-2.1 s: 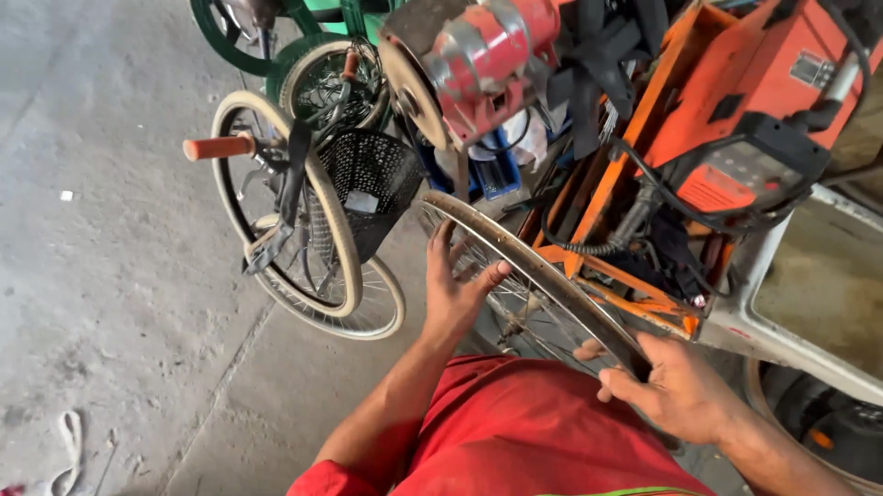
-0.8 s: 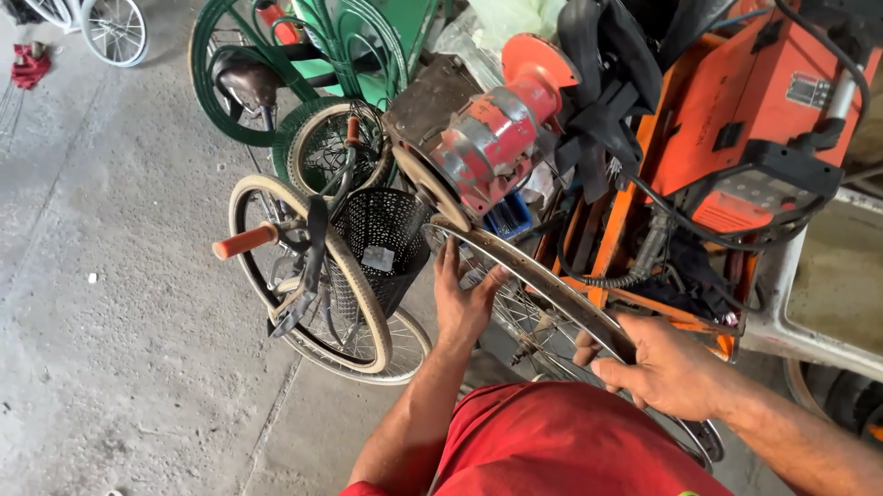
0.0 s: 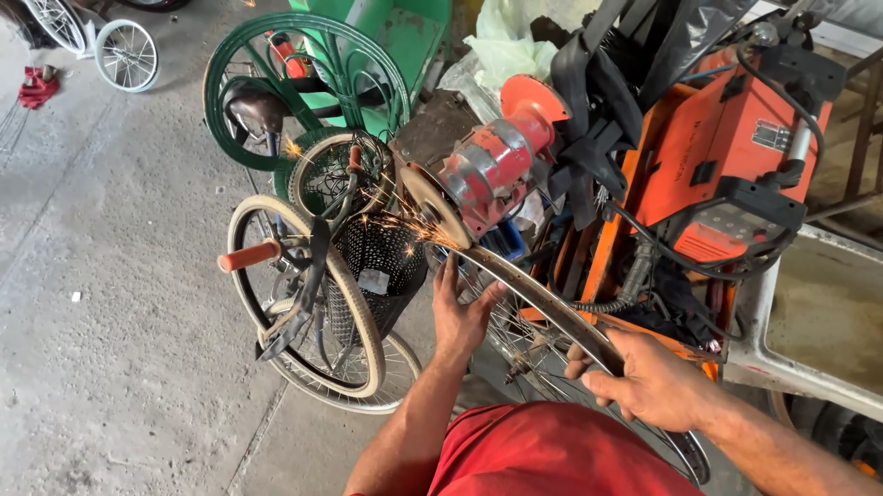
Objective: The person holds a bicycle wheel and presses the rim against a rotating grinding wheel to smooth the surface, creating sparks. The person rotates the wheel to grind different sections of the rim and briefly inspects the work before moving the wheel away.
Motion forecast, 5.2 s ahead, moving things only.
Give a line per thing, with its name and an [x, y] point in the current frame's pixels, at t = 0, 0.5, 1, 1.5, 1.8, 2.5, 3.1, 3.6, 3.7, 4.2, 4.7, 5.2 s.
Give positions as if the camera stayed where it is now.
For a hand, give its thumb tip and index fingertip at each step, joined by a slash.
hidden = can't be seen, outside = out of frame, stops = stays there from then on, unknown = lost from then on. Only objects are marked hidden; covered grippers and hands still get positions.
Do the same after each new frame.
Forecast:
bicycle wheel with bare rusty rim: [541, 331] [543, 332] [541, 333] [541, 331] [542, 330] [587, 389] outside [665, 480] [668, 484] [654, 482] [635, 446] [555, 369]
left hand: [502, 285]/[448, 253] [502, 283]/[448, 252] [504, 283]/[447, 251] [504, 282]/[447, 249] [502, 281]/[447, 247] [532, 384]/[490, 356] [598, 463]/[585, 465] [536, 440]/[527, 439] [560, 458]/[544, 453] outside/[595, 481] [536, 394]/[537, 382] [552, 371]/[493, 306]
right hand: [587, 377]/[571, 364] [587, 375]/[571, 360] [588, 376]/[570, 362] [587, 374]/[571, 357] [585, 373]/[570, 357] [706, 490]/[689, 486] outside outside outside outside/[779, 492] outside/[698, 491] [595, 412]/[582, 389]

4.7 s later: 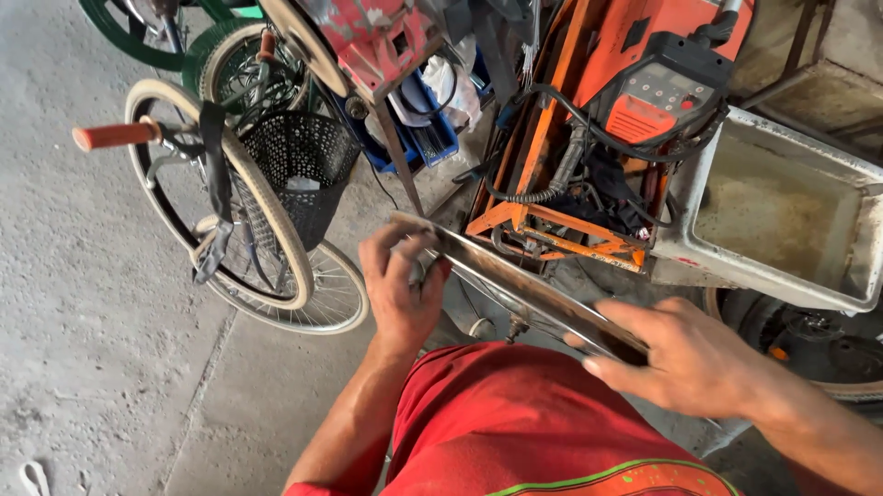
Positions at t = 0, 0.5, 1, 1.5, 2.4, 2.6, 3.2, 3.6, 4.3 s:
bicycle wheel with bare rusty rim: [527, 293] [449, 223] [431, 182] [429, 178] [422, 178] [422, 179] [432, 194] [460, 250] [531, 368]
left hand: [435, 256]/[427, 236] [440, 221]/[396, 174] [424, 163]/[372, 125] [421, 154]/[370, 118] [419, 150]/[372, 118] [419, 151]/[370, 120] [430, 184]/[385, 146] [432, 250]/[403, 219] [502, 386]/[464, 377]
right hand: [589, 367]/[587, 332] [481, 255]/[477, 242] [443, 193]/[443, 194] [439, 184]/[442, 186] [433, 175]/[431, 175] [435, 176]/[435, 174] [455, 219]/[456, 220] [538, 326]/[538, 315] [632, 439]/[624, 398]

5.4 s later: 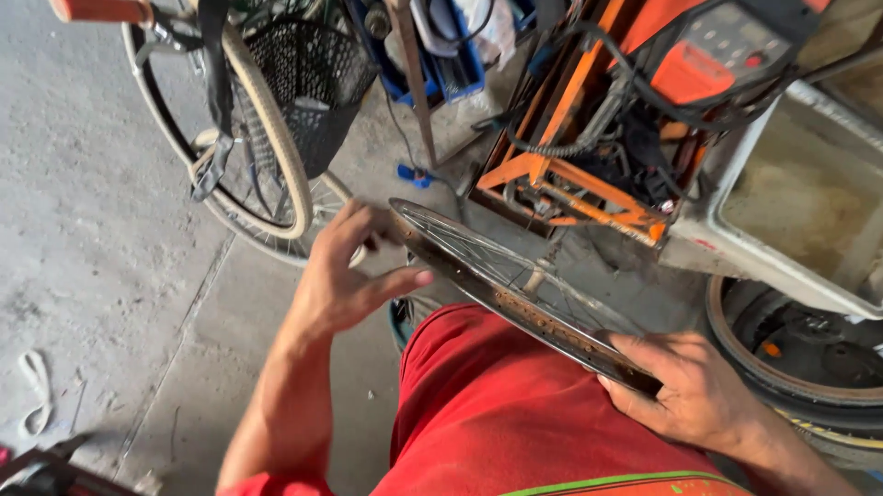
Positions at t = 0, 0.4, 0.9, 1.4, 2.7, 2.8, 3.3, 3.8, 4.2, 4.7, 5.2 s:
bicycle wheel with bare rusty rim: [527, 296] [525, 300] [530, 303] [529, 300] [465, 143] [459, 129] [455, 113] [459, 121] stops
left hand: [430, 281]/[407, 243] [454, 293]/[446, 271] [454, 284]/[444, 254] [520, 318]/[504, 299] [464, 130]/[393, 73] [451, 116]/[382, 55] [434, 88]/[378, 48] [431, 91]/[380, 53] [428, 91]/[382, 59] [449, 107]/[387, 61] [451, 102]/[388, 56]
right hand: [601, 381]/[609, 342] [598, 399]/[596, 346] [598, 376]/[582, 340] [594, 374]/[574, 339] [453, 134]/[456, 51] [487, 181]/[489, 99] [493, 160]/[479, 134] [483, 153]/[477, 131] [479, 144]/[471, 116] [483, 138]/[480, 118] [479, 139]/[480, 117]

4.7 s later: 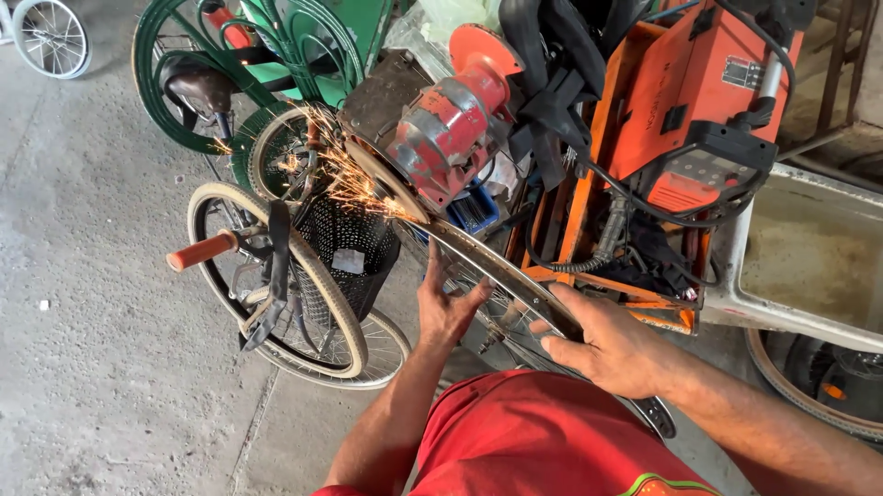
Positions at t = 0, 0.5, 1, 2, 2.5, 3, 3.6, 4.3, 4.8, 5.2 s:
bicycle wheel with bare rusty rim: [513, 309] [514, 308] [515, 314] [508, 317] [505, 312] [511, 313] [514, 315] [538, 335] [518, 312] [516, 313]
left hand: [494, 284]/[428, 243] [498, 284]/[430, 240] [490, 299]/[432, 251] [474, 288]/[420, 251] [465, 277]/[415, 242] [466, 279]/[417, 244] [472, 285]/[425, 246] [492, 292]/[439, 267] [464, 273]/[420, 254] [467, 270]/[423, 252]
right hand: [547, 341]/[534, 312] [545, 345]/[536, 315] [547, 363]/[532, 324] [566, 369]/[579, 316] [545, 348]/[549, 330] [546, 347]/[551, 333] [553, 365]/[561, 322] [564, 358]/[564, 312] [521, 322]/[522, 291] [511, 315]/[518, 278]

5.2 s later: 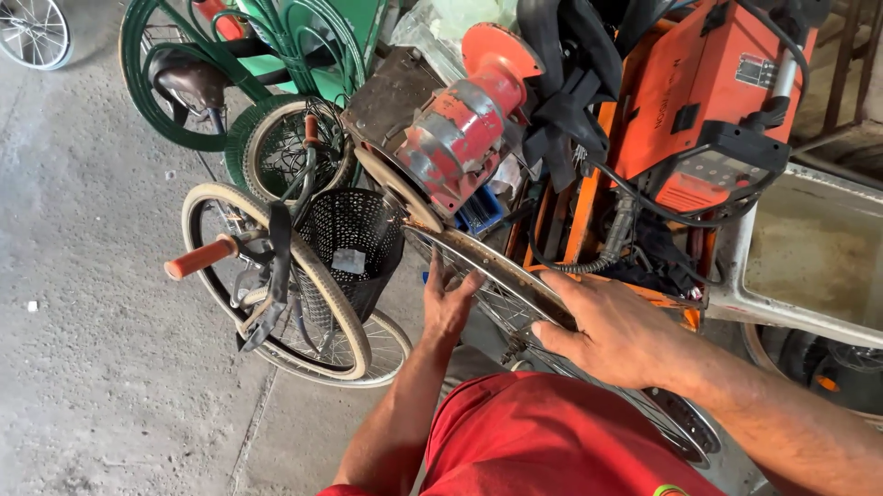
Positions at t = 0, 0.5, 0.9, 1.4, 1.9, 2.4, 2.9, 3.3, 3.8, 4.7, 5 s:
bicycle wheel with bare rusty rim: [531, 317] [531, 314] [530, 315] [531, 316] [530, 315] [529, 315] [532, 315] [531, 314] [532, 312] [571, 380] [595, 411]
left hand: [478, 272]/[431, 252] [479, 269]/[429, 249] [480, 268]/[430, 249] [477, 268]/[429, 247] [479, 268]/[428, 248] [480, 267]/[427, 247] [487, 266]/[430, 245] [488, 265]/[433, 243] [484, 270]/[432, 244] [555, 382]/[476, 317] [605, 443]/[518, 373]
right hand: [533, 324]/[537, 283] [535, 321]/[533, 288] [536, 319]/[537, 288] [538, 323]/[536, 286] [534, 321]/[529, 289] [537, 320]/[531, 286] [543, 320]/[535, 286] [544, 316]/[538, 282] [539, 329]/[536, 293] [665, 453]/[679, 438] [674, 472]/[667, 433]

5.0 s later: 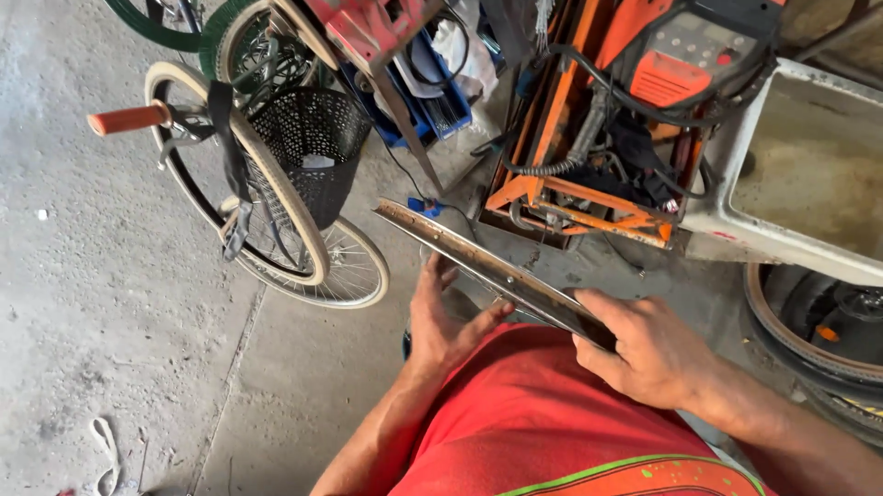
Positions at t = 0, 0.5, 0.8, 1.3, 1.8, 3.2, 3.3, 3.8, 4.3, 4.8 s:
bicycle wheel with bare rusty rim: [504, 282] [538, 307] [549, 309] [527, 286] [512, 266] [575, 343] [582, 348] [590, 367] [542, 387] [482, 368]
left hand: [508, 313]/[434, 247] [548, 302]/[460, 232] [543, 295]/[466, 231] [483, 248]/[439, 210] [480, 281]/[446, 234] [543, 339]/[543, 339] [547, 339]/[540, 345] [486, 340]/[489, 337] [524, 401]/[520, 387] [422, 371]/[410, 356]
right hand: [573, 342]/[575, 306] [577, 367]/[546, 297] [591, 377]/[562, 319] [615, 375]/[606, 357] [580, 318]/[577, 305] [623, 381]/[663, 365] [637, 397]/[654, 356] [692, 425]/[715, 397] [603, 434]/[663, 439] [620, 452]/[641, 395]

